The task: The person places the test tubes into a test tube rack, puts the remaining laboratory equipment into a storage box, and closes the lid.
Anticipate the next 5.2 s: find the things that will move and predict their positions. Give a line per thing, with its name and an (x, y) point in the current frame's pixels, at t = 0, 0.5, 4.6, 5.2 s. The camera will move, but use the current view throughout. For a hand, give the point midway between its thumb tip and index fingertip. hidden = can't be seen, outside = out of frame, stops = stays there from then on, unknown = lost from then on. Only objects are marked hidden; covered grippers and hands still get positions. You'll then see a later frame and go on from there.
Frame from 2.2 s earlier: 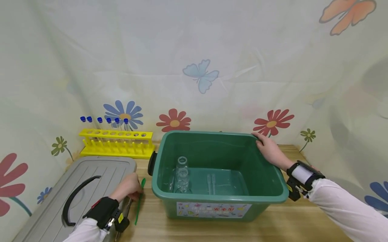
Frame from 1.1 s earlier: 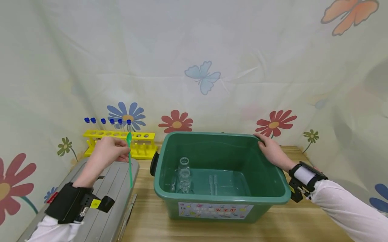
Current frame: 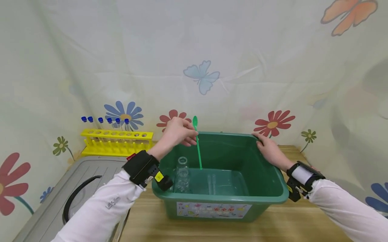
green plastic spoon: (198, 143) (223, 151) (218, 187) (218, 187)
left hand: (201, 134) (226, 142) unknown

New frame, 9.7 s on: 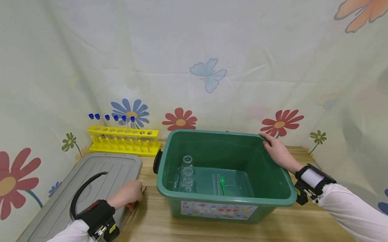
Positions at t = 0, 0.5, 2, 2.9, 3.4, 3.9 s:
metal tweezers: (135, 206) (136, 189) (219, 146) (232, 178) (228, 189) (228, 188)
left hand: (144, 195) (143, 176) (219, 138) (239, 157) (233, 177) (232, 176)

